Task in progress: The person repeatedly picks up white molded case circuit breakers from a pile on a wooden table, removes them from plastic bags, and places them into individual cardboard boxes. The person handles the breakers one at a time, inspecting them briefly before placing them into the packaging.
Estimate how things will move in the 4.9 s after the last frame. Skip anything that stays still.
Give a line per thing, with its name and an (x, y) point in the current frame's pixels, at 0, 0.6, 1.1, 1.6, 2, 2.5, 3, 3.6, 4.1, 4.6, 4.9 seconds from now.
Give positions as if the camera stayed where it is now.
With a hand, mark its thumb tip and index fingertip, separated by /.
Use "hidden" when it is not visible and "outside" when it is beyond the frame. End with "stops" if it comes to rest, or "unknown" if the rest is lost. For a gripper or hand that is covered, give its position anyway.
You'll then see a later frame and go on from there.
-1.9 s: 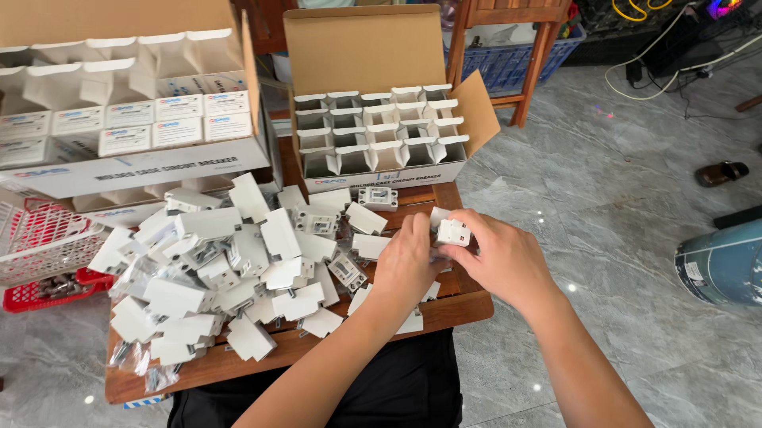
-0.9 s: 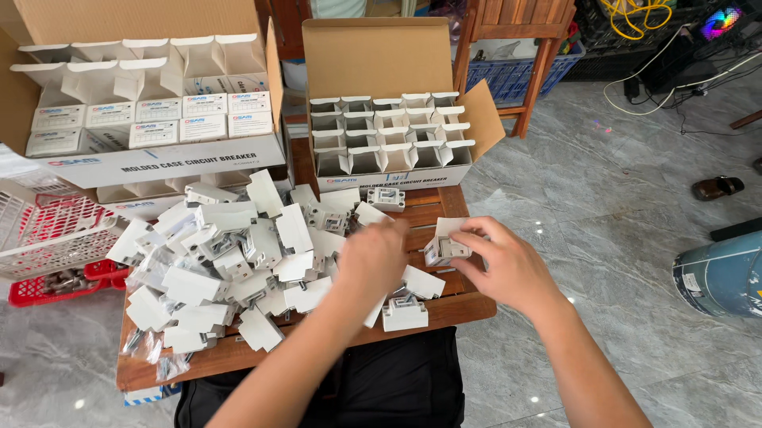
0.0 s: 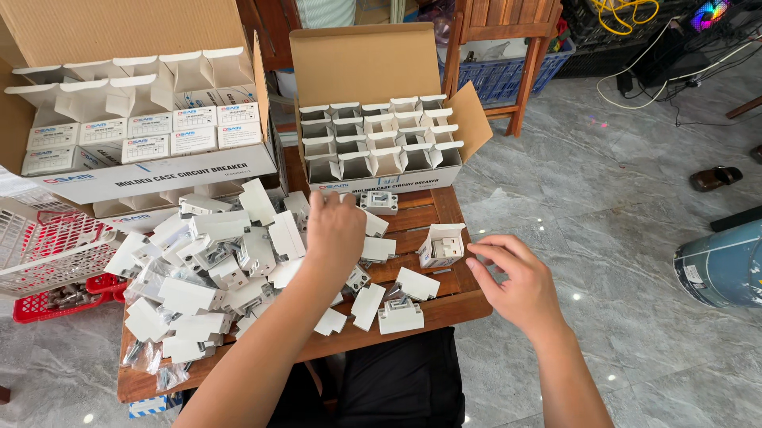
small clear bag of screws: hidden (403, 267) (408, 261) (400, 277) (408, 287) (416, 289) (448, 259) (431, 244) hidden hidden hidden
left hand: (341, 229)/(348, 230) (404, 260)/(402, 256) (400, 280)/(405, 268) (395, 277)/(398, 273) (403, 291)/(406, 277) (420, 302)/(424, 283) (449, 258)/(446, 259) (426, 244)/(426, 238) (424, 245)/(426, 239) (432, 261)/(436, 249) (434, 260)/(432, 251)
right hand: (472, 260)/(468, 251) (411, 271)/(404, 253) (417, 264)/(414, 261) (402, 281)/(400, 274) (411, 286)/(409, 275) (428, 295)/(424, 286) (463, 268)/(454, 260) (442, 249)/(439, 250) (441, 251)/(442, 251) (477, 243)/(464, 239) (461, 247)/(465, 238)

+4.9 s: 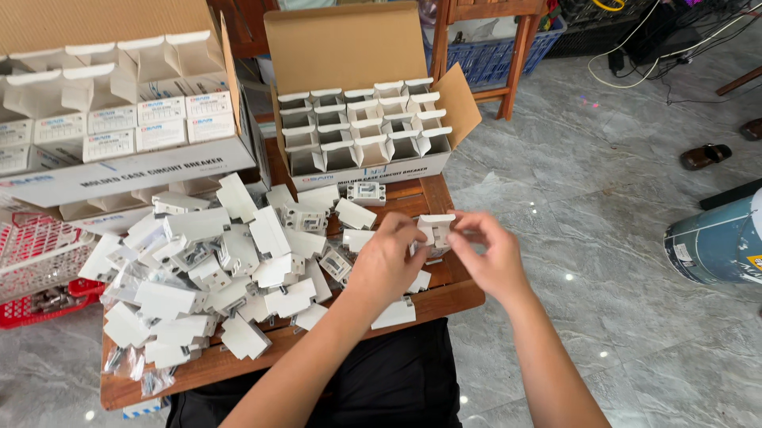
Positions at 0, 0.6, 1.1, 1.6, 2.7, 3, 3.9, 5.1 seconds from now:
small white cardboard box: (435, 235) (437, 243) (436, 243) (434, 244) (432, 242) (431, 240) (32, 123) (58, 155)
left hand: (422, 252)/(420, 243) (425, 253)/(426, 247) (424, 257)/(426, 255) (422, 249)/(423, 247) (420, 252)/(417, 251) (409, 257)/(421, 246) (47, 194)/(11, 168) (59, 208)/(23, 190)
right hand: (449, 238)/(454, 228) (445, 247)/(444, 240) (447, 246)/(442, 241) (445, 245)/(440, 237) (439, 252)/(437, 238) (439, 256)/(439, 242) (36, 143)/(19, 86) (170, 48)/(153, 20)

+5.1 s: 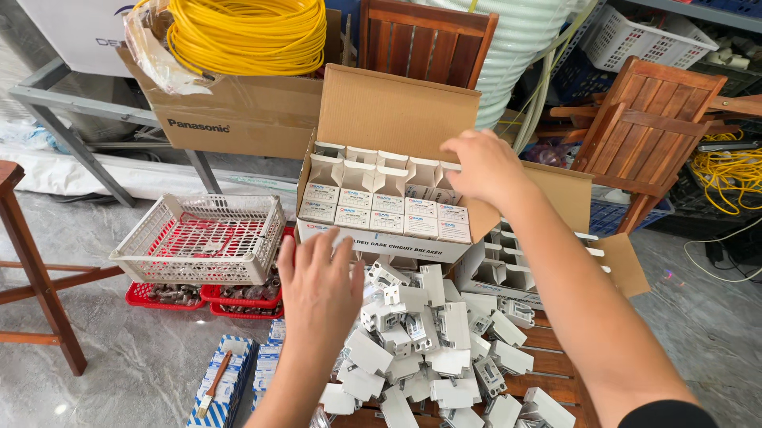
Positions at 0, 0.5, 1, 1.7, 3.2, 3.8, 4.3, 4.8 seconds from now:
small white cardboard box: (449, 184) (454, 178) (590, 320) (580, 360) (589, 366) stops
white circuit breaker: (549, 409) (549, 409) (549, 409) (549, 409) (508, 372) (506, 381) (514, 380) (506, 387)
left hand: (359, 260)/(348, 242) (410, 307)/(406, 303) (440, 398)/(444, 388) outside (524, 386)/(516, 360) (538, 416)/(515, 364) (542, 419)/(534, 371) (525, 398)/(521, 364)
right hand: (450, 173)/(443, 152) (467, 148)/(461, 156) (617, 286)/(592, 270) (594, 356)/(591, 326) (534, 403)/(525, 377) (562, 412)/(521, 378) (552, 423)/(545, 368) outside/(535, 372)

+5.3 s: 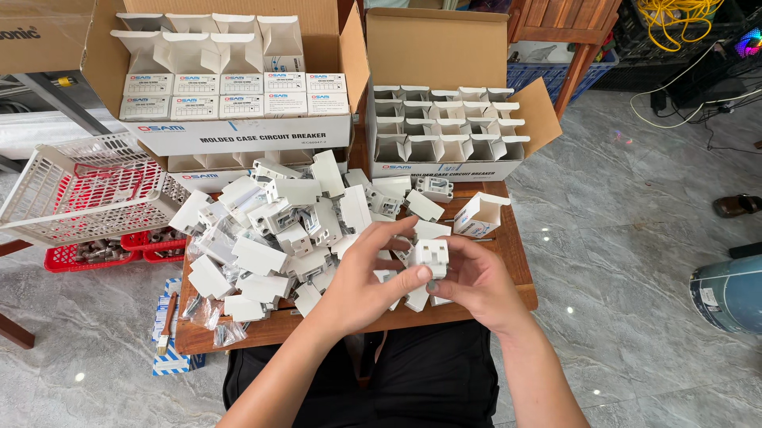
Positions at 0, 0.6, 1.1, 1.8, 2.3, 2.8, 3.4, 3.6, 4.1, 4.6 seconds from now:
white circuit breaker: (431, 258) (428, 257) (434, 260) (430, 255) (428, 249) (410, 249) (420, 252) (423, 260) (427, 273) (466, 278)
left hand: (432, 270)/(415, 222) (427, 294)/(421, 221) (430, 280)/(425, 237) (447, 290)/(425, 230) (409, 247)/(415, 232) (399, 230)/(419, 212) (398, 231)/(426, 221) (403, 233)/(431, 223) (408, 244)/(437, 236) (454, 249)/(465, 249)
right hand: (422, 290)/(424, 246) (440, 276)/(432, 237) (431, 284)/(442, 245) (428, 276)/(442, 236) (429, 270)/(451, 236) (418, 292)/(423, 260) (410, 277)/(415, 271) (416, 281)/(429, 249) (446, 259)/(447, 250) (475, 282)/(467, 245)

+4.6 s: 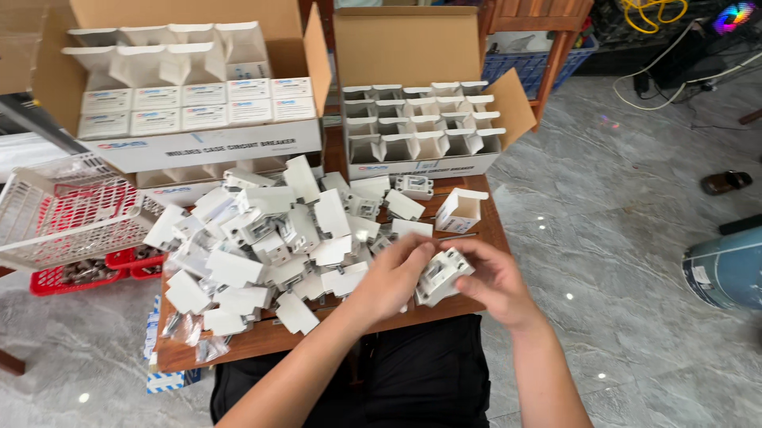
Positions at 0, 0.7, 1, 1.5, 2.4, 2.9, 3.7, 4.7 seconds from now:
small white cardboard box: (460, 210) (467, 222) (469, 210) (473, 207) (474, 214) stops
white circuit breaker: (444, 276) (478, 200) (494, 203) (491, 206) (480, 218) stops
small clear bag of screws: hidden hidden hidden hidden hidden hidden (444, 259) (440, 279)
left hand: (430, 247)/(443, 247) (451, 221)/(462, 191) (459, 218)/(467, 199) (464, 218)/(469, 199) (469, 222)/(473, 201) (419, 269)/(418, 273) (452, 277)/(437, 254) (445, 293)/(433, 291)
right hand: (452, 280)/(443, 243) (492, 196)/(486, 185) (501, 202)/(507, 188) (490, 217)/(495, 190) (494, 228)/(504, 226) (497, 237)/(493, 232) (452, 266)/(454, 250) (452, 271)/(446, 277)

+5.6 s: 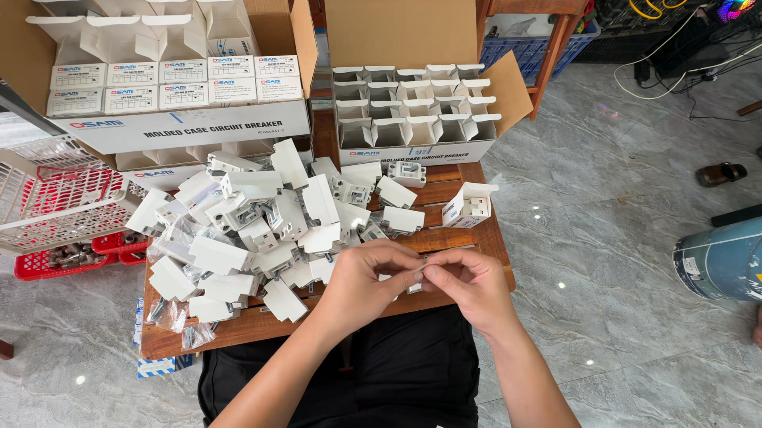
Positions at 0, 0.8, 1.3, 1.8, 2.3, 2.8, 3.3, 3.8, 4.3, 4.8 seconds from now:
small white cardboard box: (468, 207) (468, 207) (470, 199) (472, 203) (469, 211) (470, 207) (470, 205) (460, 176) outside (275, 24)
small clear bag of screws: (421, 267) (460, 205) hidden hidden hidden hidden hidden hidden hidden hidden
left hand: (421, 274)/(423, 266) (457, 217)/(454, 202) (468, 202)/(467, 194) (468, 212)/(469, 204) (467, 205)/(474, 195) (467, 205)/(472, 200) (450, 208)/(469, 202) (445, 181)/(452, 157) (237, 56)/(225, 36) (272, 71)/(258, 63)
right hand: (425, 269)/(424, 263) (490, 215)/(496, 206) (476, 200)/(472, 200) (487, 207)/(501, 198) (485, 212)/(486, 199) (489, 208)/(487, 199) (484, 209)/(482, 201) (460, 187)/(457, 158) (254, 3)/outside (275, 25)/outside

